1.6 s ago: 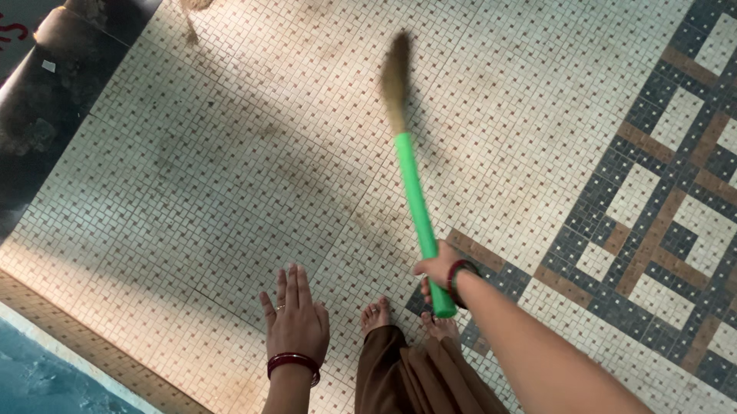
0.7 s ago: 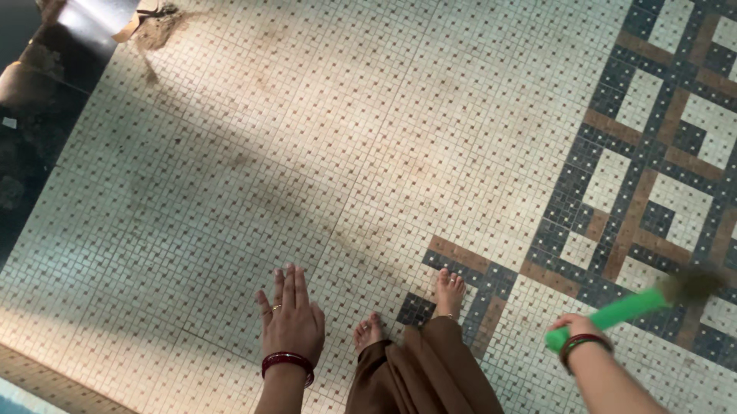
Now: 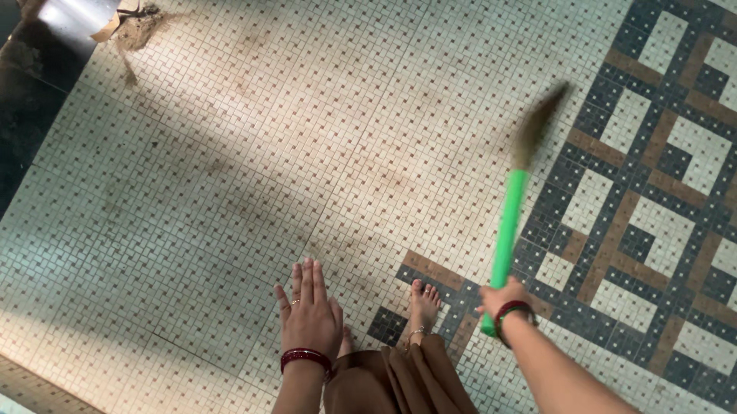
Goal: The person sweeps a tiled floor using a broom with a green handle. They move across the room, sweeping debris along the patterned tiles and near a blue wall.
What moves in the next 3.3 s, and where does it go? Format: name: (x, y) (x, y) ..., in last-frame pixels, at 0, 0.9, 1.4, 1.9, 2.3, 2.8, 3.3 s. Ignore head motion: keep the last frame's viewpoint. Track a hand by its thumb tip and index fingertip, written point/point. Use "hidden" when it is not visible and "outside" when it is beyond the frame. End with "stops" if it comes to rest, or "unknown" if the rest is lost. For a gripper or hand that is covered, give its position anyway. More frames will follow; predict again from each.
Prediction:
grass broom with green handle: (514, 198) (469, 159) (597, 295) (583, 201) (433, 127) (396, 135) (570, 317)
left hand: (332, 298)/(312, 262) (350, 290)/(328, 254) (363, 276)/(343, 241) (360, 278)/(339, 244) (361, 278)/(339, 244) (345, 293)/(323, 260) (294, 320)/(273, 285)
right hand: (483, 289)/(492, 284) (482, 285)/(493, 274) (593, 281)/(596, 280) (509, 241)/(513, 241) (453, 217)/(473, 205) (435, 248)/(443, 231) (510, 333)/(517, 342)

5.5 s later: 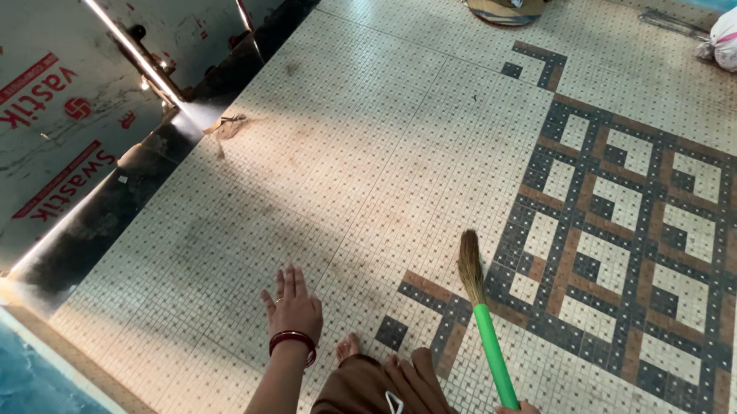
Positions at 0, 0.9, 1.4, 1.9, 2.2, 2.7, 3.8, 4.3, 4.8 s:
grass broom with green handle: (486, 328) (376, 303) (316, 289) (351, 269) (426, 364) (333, 308) (330, 356) (269, 259) (402, 349)
left hand: (311, 298)/(294, 270) (250, 275)/(244, 246) (187, 268)/(182, 238) (199, 262)/(196, 234) (213, 266)/(206, 237) (199, 273)/(191, 245) (200, 278)/(194, 251) (193, 277)/(188, 249) (211, 282)/(207, 255)

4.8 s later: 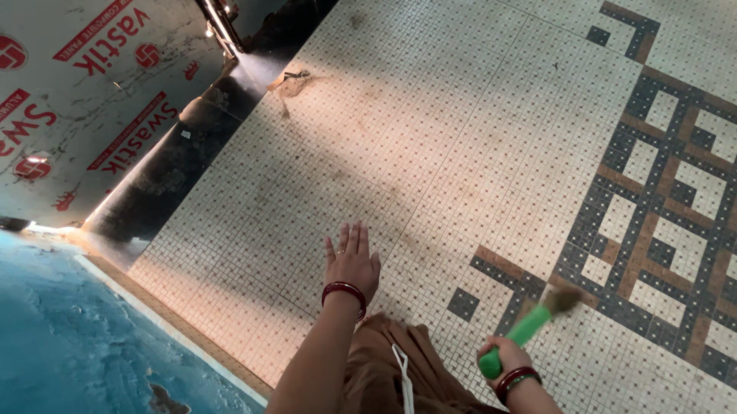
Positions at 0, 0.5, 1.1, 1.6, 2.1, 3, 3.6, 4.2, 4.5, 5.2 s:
grass broom with green handle: (531, 325) (434, 323) (374, 216) (423, 330) (330, 222) (404, 308) (410, 237) (488, 353) (451, 260) (540, 290)
left hand: (375, 254)/(361, 226) (359, 252)/(347, 223) (302, 220)/(298, 192) (296, 210)/(294, 183) (271, 210)/(269, 183) (297, 222)/(301, 194) (301, 230)/(303, 200) (371, 228)/(371, 199) (377, 223)/(372, 196) (418, 223)/(416, 194)
right hand: (490, 340)/(493, 344) (411, 349)/(412, 353) (374, 268)/(371, 275) (390, 335)/(397, 335) (332, 266)/(336, 272) (365, 327)/(370, 331) (375, 310)/(381, 312) (452, 352)/(458, 356) (408, 305)/(409, 308) (501, 358)/(509, 361)

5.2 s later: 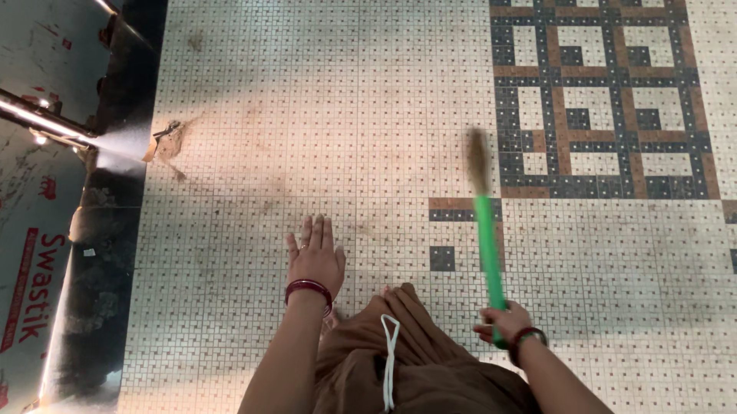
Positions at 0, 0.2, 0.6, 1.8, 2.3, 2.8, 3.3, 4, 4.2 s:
grass broom with green handle: (486, 230) (571, 277) (505, 267) (529, 228) (435, 178) (394, 124) (565, 211) (370, 125) (399, 108)
left hand: (339, 247)/(324, 218) (348, 239)/(333, 208) (346, 218)/(329, 186) (326, 131)/(317, 101) (304, 117)/(285, 88) (347, 125)/(328, 95) (372, 137)/(353, 107) (343, 152)/(319, 128) (354, 142)/(330, 117)
right hand: (483, 312)/(491, 308) (532, 319)/(536, 323) (480, 296)/(483, 299) (490, 256)/(494, 268) (414, 228)/(430, 222) (430, 203)/(442, 179) (529, 230)/(530, 238) (416, 164)/(417, 150) (441, 170)/(446, 152)

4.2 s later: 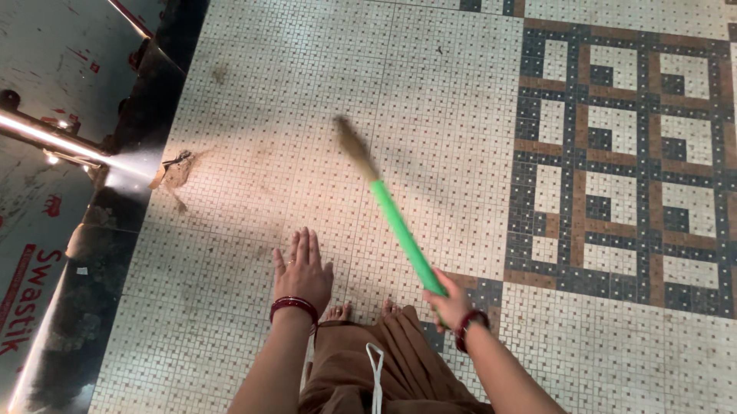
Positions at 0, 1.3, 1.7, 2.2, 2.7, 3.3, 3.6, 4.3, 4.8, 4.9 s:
grass broom with green handle: (393, 214) (335, 194) (423, 158) (498, 215) (323, 160) (527, 148) (562, 217) (359, 122) (461, 96) (508, 102)
left hand: (331, 264)/(311, 232) (295, 206)/(277, 174) (309, 179)/(298, 152) (298, 172)/(287, 144) (284, 169)/(270, 144) (330, 139)/(313, 115) (350, 124)/(333, 102) (346, 129)/(323, 111) (363, 127)/(339, 110) (370, 126)/(346, 109)
right hand: (425, 294)/(435, 268) (371, 243)/(375, 223) (424, 235)/(445, 220) (478, 243)/(480, 247) (356, 208)/(364, 185) (504, 196)/(509, 196) (555, 209)/(555, 212) (412, 146)/(412, 134) (490, 149)/(487, 155) (514, 160)/(512, 166)

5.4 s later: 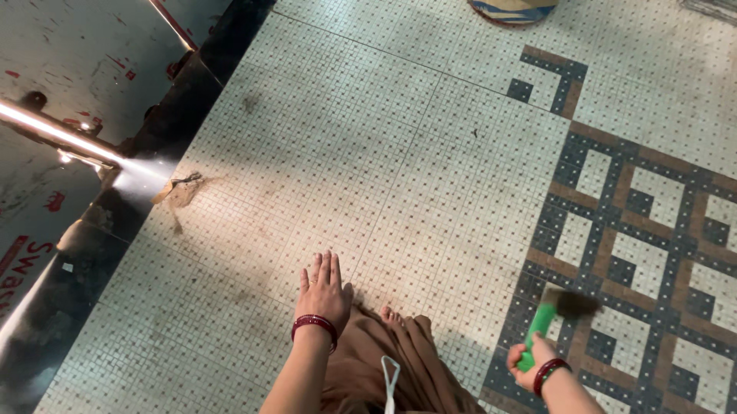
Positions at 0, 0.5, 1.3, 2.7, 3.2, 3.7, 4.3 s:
grass broom with green handle: (542, 320) (407, 250) (452, 242) (371, 214) (546, 268) (446, 194) (350, 185)
left hand: (350, 285)/(330, 256) (327, 270)/(307, 249) (337, 257)/(322, 236) (316, 224)/(301, 208) (353, 207)/(338, 193) (378, 202)/(362, 189) (371, 207)/(354, 193)
right hand: (532, 330)/(521, 346) (411, 312)/(421, 317) (448, 317)/(451, 322) (401, 308)/(417, 294) (497, 278)/(498, 286) (441, 269)/(456, 263) (411, 245)/(412, 230)

